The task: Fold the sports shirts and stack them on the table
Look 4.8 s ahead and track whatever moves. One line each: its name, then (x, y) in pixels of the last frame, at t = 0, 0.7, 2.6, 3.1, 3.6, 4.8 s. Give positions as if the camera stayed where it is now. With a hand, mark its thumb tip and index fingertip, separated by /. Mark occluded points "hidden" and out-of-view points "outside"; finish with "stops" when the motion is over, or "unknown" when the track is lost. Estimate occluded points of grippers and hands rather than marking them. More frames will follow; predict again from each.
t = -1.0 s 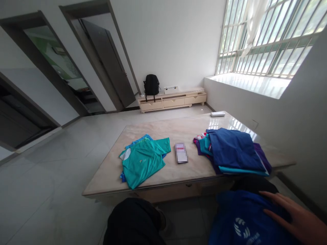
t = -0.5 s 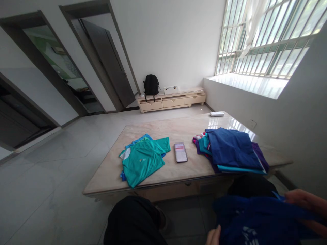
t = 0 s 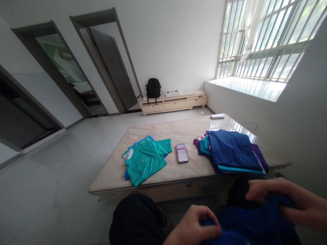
dark blue patterned shirt with 2024 print: (248, 223) (210, 196) (206, 204) (201, 206) (215, 229) (203, 200)
left hand: (221, 233)/(218, 224) (178, 208)/(181, 196) (165, 199)/(170, 199) (164, 192)/(170, 191) unknown
right hand: (270, 205)/(254, 193) (220, 171)/(221, 171) unknown

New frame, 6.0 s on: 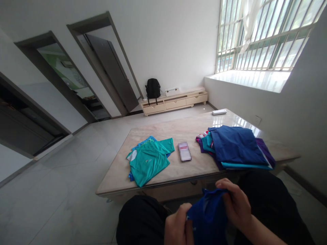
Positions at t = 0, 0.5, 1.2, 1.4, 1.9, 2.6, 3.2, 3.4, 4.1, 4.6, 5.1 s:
dark blue patterned shirt with 2024 print: (209, 218) (225, 229) outside hidden (250, 172) (230, 138) (232, 138) (232, 138) (240, 144) (237, 146) (234, 146)
left hand: (187, 215)/(193, 209) (199, 205)/(204, 205) outside (227, 95)/(231, 92) (252, 214)/(261, 219) (225, 161)/(223, 154) (216, 157)/(219, 156) (216, 156)/(218, 156) (226, 169)/(229, 167) (201, 183)/(204, 185) (162, 174)/(163, 178)

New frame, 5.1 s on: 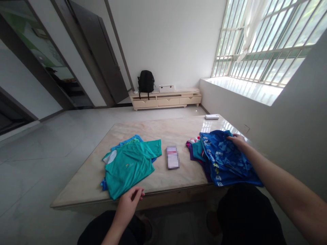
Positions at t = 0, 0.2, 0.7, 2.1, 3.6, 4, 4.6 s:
teal green sports shirt: (130, 165) (130, 165) (130, 165) (140, 164) (181, 234) (166, 230) (174, 219)
left hand: (143, 187)/(144, 191) (139, 183)/(140, 185) (134, 175)/(126, 166) (151, 190)/(148, 192) (160, 198)/(160, 202) (169, 199)/(168, 201) (167, 191)/(168, 185)
right hand: (226, 136)/(227, 136) (228, 134)/(234, 130) (214, 148)/(216, 142) (175, 186)/(166, 191) (178, 217)/(181, 218) (177, 238)/(165, 228) (174, 204)/(169, 203)

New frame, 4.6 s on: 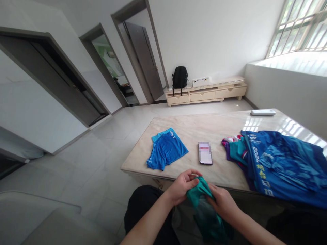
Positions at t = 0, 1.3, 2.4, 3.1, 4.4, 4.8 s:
teal green sports shirt: (205, 208) (218, 193) (209, 192) (209, 190) (212, 191) (214, 192)
left hand: (200, 181)/(201, 176) (202, 195)/(198, 181) (190, 173)/(190, 171) (185, 169)/(187, 169) (179, 168)/(179, 168) (193, 171)/(190, 173)
right hand: (206, 196)/(201, 193) (245, 176)/(232, 162) (241, 177)/(233, 173) (230, 169)/(224, 168) (232, 173)/(233, 174) (226, 185)/(227, 189)

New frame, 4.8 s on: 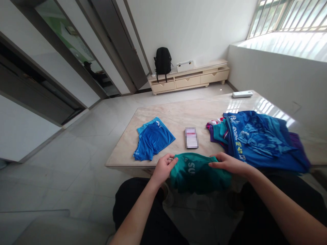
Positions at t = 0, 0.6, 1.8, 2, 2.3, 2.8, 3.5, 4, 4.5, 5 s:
teal green sports shirt: (198, 173) (195, 182) (194, 179) (194, 180) (189, 175) (206, 192) (221, 206) (209, 207) (208, 149) hidden
left hand: (178, 158)/(176, 160) (196, 169)/(195, 171) (189, 165)/(189, 166) (187, 167)/(189, 169) (176, 158)/(177, 159) (174, 147)/(174, 141) (172, 149)/(178, 149) (163, 136)/(160, 129) (210, 7)/(182, 46) unknown
right hand: (209, 165)/(210, 168) (196, 169)/(196, 174) (195, 169)/(192, 148) (195, 175)/(188, 161) (203, 160)/(199, 161) (220, 141)/(224, 150) (231, 135)/(242, 150) (295, 153)/(260, 150) (274, 15)/(302, 26) unknown

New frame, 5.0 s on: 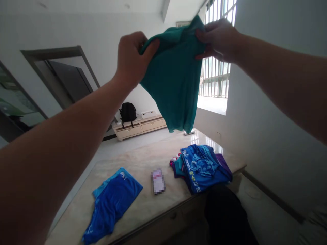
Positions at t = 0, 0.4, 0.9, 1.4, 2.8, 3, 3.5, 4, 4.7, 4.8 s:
teal green sports shirt: (175, 78) (203, 163) (206, 172) (197, 158) (197, 168) stops
bright blue shirt with light blue trim: (113, 203) (113, 203) (113, 203) (113, 203) (113, 203) (117, 200) (115, 200) outside (163, 239) (162, 239)
left hand: (160, 40)/(150, 55) (208, 176)/(201, 177) (201, 167)/(197, 168) (198, 168)/(196, 166) (123, 219)/(120, 211) (119, 221)/(120, 219) (124, 214)/(123, 217) (162, 238)/(165, 235) (164, 229)/(162, 232) (163, 228)/(161, 233)
right hand: (195, 33)/(194, 38) (232, 160)/(226, 161) (229, 159)/(227, 162) (209, 151)/(212, 153) (200, 172)/(203, 164) (200, 172)/(203, 164) (195, 173)/(196, 167) outside outside/(163, 243) outside

